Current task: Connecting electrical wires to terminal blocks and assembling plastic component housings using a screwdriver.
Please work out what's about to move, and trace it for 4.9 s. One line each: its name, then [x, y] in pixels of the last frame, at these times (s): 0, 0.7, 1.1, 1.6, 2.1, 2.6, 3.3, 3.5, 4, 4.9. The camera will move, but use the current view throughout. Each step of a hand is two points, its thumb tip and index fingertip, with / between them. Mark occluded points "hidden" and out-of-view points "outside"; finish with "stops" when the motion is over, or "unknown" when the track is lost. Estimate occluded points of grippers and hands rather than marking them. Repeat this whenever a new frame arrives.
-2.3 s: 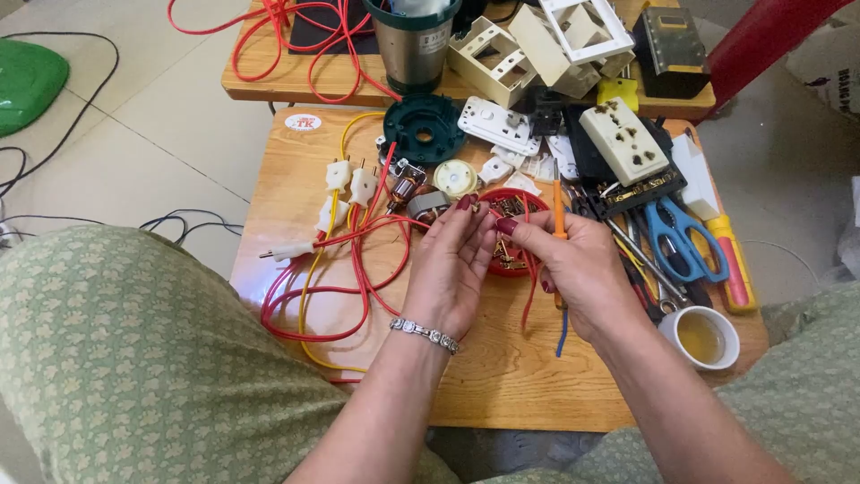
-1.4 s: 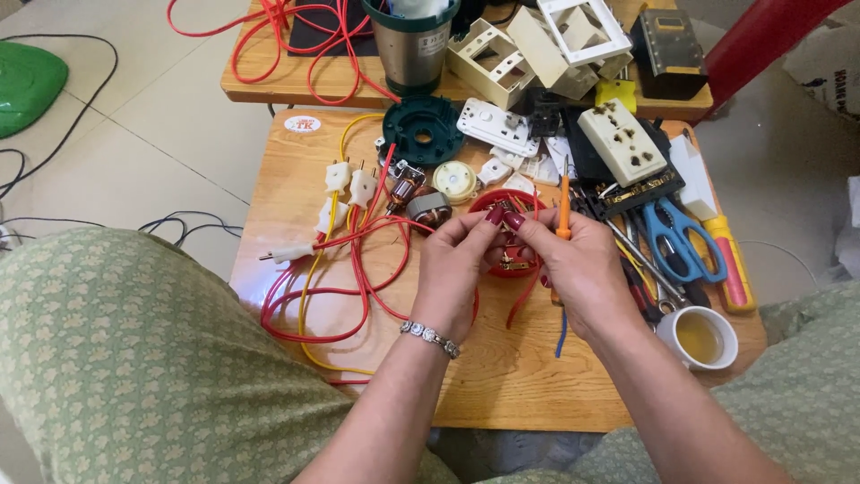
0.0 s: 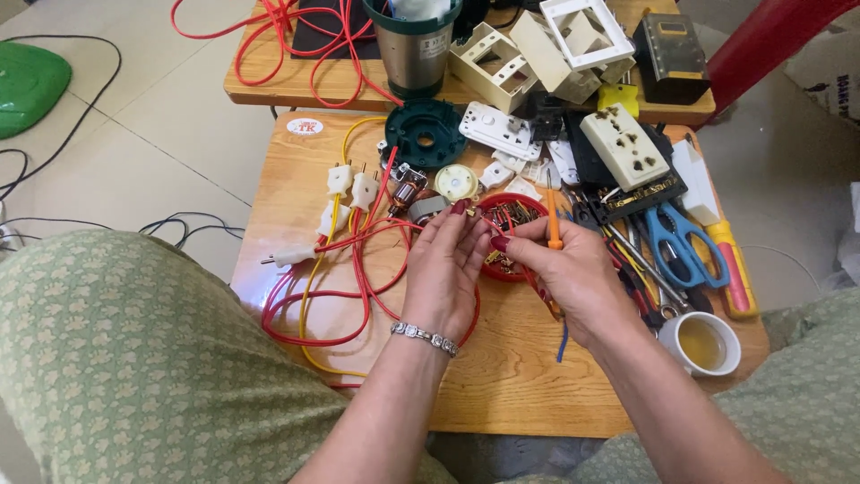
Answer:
short red two-core wire: [532, 277] [530, 275] [532, 279] [535, 283] [531, 275] [533, 271] [544, 298] [543, 296] [539, 297] [525, 296]
brass plug pin with screw terminal: [473, 210] [475, 209] [477, 209] [481, 212] [484, 215] [483, 210] [486, 209] [488, 208] [476, 190] [476, 193]
left hand: [459, 210]/[458, 207] [462, 206]/[463, 204] [463, 205]/[465, 205] [467, 205]/[470, 202] [472, 208]/[473, 208] [470, 204]/[476, 200] [473, 204]/[479, 201] [477, 203]/[483, 199] [483, 197]/[488, 198] [476, 205]/[479, 204]

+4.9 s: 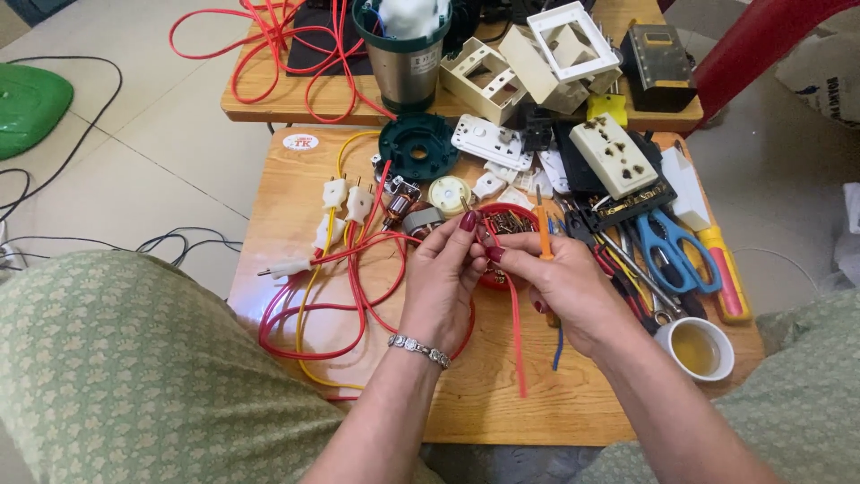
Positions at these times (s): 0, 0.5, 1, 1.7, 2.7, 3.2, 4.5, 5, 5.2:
small orange screwdriver: [546, 250] [547, 250] [543, 254] [538, 257] [522, 235] [525, 246] [526, 254] [531, 261] [537, 263]
short red two-core wire: [516, 309] [524, 296] [525, 297] [508, 296] [502, 311] [502, 317] [503, 320] stops
brass plug pin with screw terminal: [466, 207] [470, 209] [469, 212] [462, 213] [469, 220] [468, 226] [467, 234] [478, 245] [480, 247]
left hand: [466, 219]/[470, 218] [473, 224]/[474, 223] [472, 227]/[475, 229] [469, 224]/[474, 233] [467, 231]/[470, 231] [467, 237]/[470, 235] [467, 241]/[468, 240] [474, 244]/[474, 242] [475, 246]/[474, 243]
right hand: [495, 258]/[491, 243] [499, 261]/[497, 249] [486, 259]/[490, 247] [487, 261]/[492, 248] [540, 263]/[520, 229] [547, 262]/[527, 249] [546, 273]/[530, 256] [552, 271]/[533, 270] [553, 286]/[539, 268]

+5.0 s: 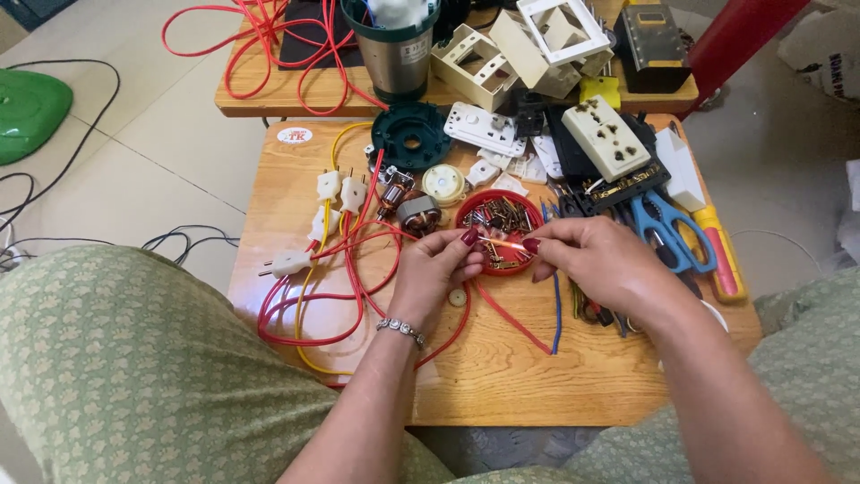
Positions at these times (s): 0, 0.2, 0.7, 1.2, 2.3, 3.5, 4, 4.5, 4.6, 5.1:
right hand: [546, 258]/[528, 258] [548, 273]/[534, 256] [538, 263]/[532, 257] [547, 255]/[534, 270] [554, 254]/[535, 267] [538, 258]/[520, 242] [537, 262]/[519, 244] [540, 264]/[522, 252] [543, 265]/[524, 257] [544, 258]/[530, 270]

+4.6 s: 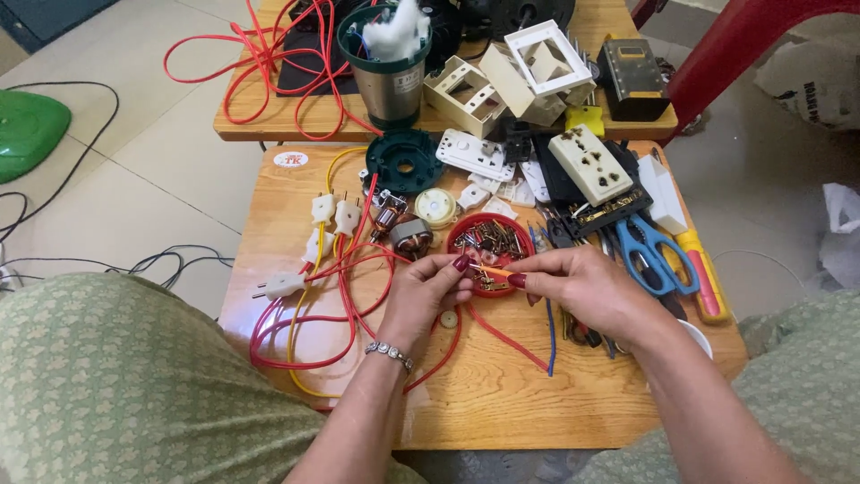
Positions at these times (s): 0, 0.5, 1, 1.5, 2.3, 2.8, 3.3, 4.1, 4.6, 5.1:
small orange screwdriver: [519, 276] [522, 285] [554, 235] [505, 261] [502, 263] [512, 258] [570, 239] [511, 269] [530, 247] [524, 247]
short red two-core wire: [497, 332] [498, 334] [482, 296] [483, 302] [486, 293] [512, 302] [532, 287] [532, 300] [531, 308] [499, 306]
brass plug pin with screw terminal: [468, 263] [474, 266] [436, 227] [444, 233] [429, 237] hidden hidden hidden [483, 234] [484, 214]
left hand: [462, 260]/[464, 258] [464, 263]/[468, 260] [427, 230]/[435, 227] [436, 227]/[447, 230] [462, 240]/[458, 236] [467, 236]/[460, 227] [481, 281]/[486, 261] [464, 271]/[470, 260] [466, 265]/[475, 255] [475, 258]/[480, 242]
right hand: [529, 288]/[512, 280] [530, 281]/[518, 292] [522, 246]/[522, 241] [468, 274]/[471, 262] [465, 279]/[471, 268] [486, 275]/[483, 263] [536, 248]/[543, 238] [494, 280]/[502, 274] [498, 258]/[500, 254] [494, 259]/[497, 254]

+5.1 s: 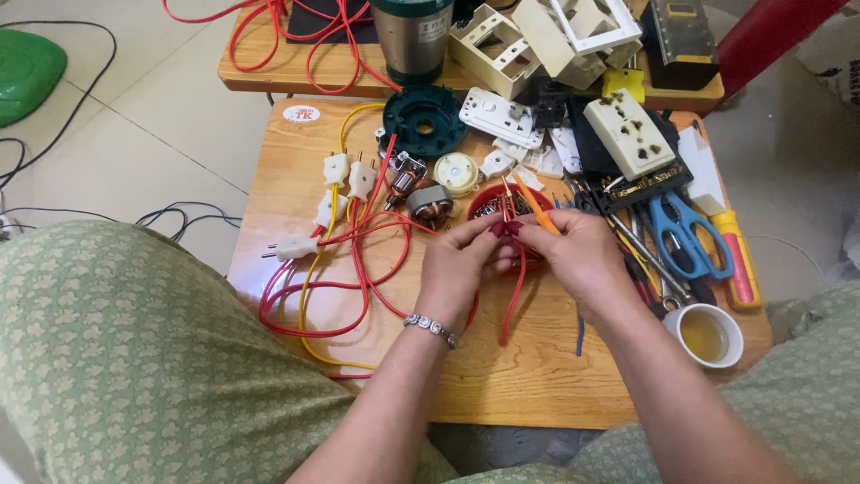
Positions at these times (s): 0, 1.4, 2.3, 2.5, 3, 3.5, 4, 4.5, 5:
small orange screwdriver: [547, 225] [512, 236] [517, 240] [521, 238] [525, 238] [528, 238] [531, 242] [528, 246] [581, 219]
short red two-core wire: [519, 285] [493, 286] stops
brass plug pin with screw terminal: [504, 234] [456, 209] [469, 220] [469, 222] [471, 220] [474, 223] [478, 225] [476, 225] [471, 213]
left hand: [493, 235]/[499, 218] [450, 205]/[457, 195] [464, 214]/[467, 203] [462, 216]/[464, 206] [465, 215]/[466, 205] [467, 214]/[469, 207] [470, 217]/[470, 211] [469, 218]/[472, 213] [465, 214]/[465, 209]
right hand: [515, 236]/[517, 231] [534, 243]/[512, 225] [535, 245]/[516, 229] [535, 253]/[515, 234] [541, 260]/[527, 245] [546, 264]/[526, 242] [542, 265]/[522, 243] [539, 266]/[520, 246] [548, 237]/[552, 230]

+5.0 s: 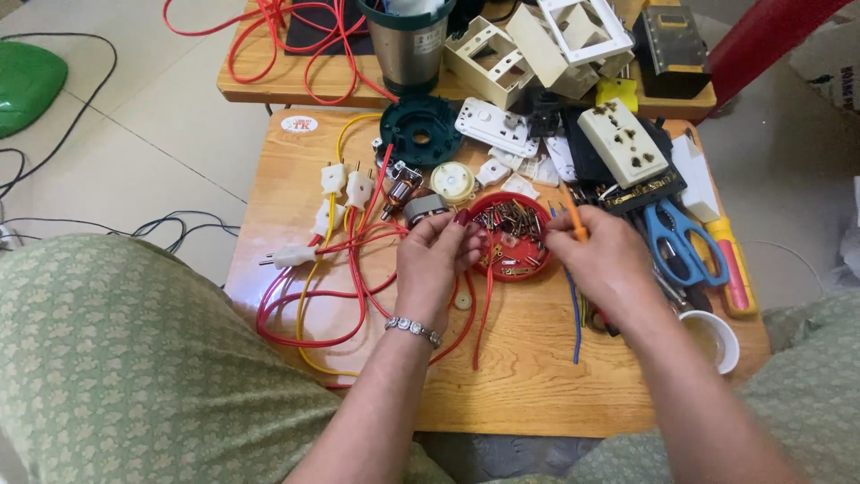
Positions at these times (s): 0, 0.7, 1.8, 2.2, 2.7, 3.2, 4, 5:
small orange screwdriver: [578, 226] [546, 237] [532, 246] [538, 243] [539, 244] [538, 243] [540, 242] [546, 238]
short red two-core wire: [488, 294] [526, 279] [518, 285] [526, 284] [530, 284] [528, 286] [529, 288] [532, 277]
brass plug pin with screw terminal: [469, 221] [469, 218] [459, 205] [466, 208] [469, 209] [471, 209] [462, 207] [485, 227]
left hand: [463, 222]/[462, 216] [460, 221]/[460, 217] [452, 208]/[456, 211] [457, 209]/[460, 213] [460, 208]/[463, 213] [462, 210]/[464, 215] [456, 203]/[454, 206] [478, 221]/[479, 221]
right hand: [545, 244]/[549, 237] [526, 251]/[505, 231] [489, 255]/[494, 246] [495, 254]/[502, 246] [492, 255]/[503, 247] [495, 255]/[503, 247] [499, 251]/[502, 248] [509, 248]/[508, 243]

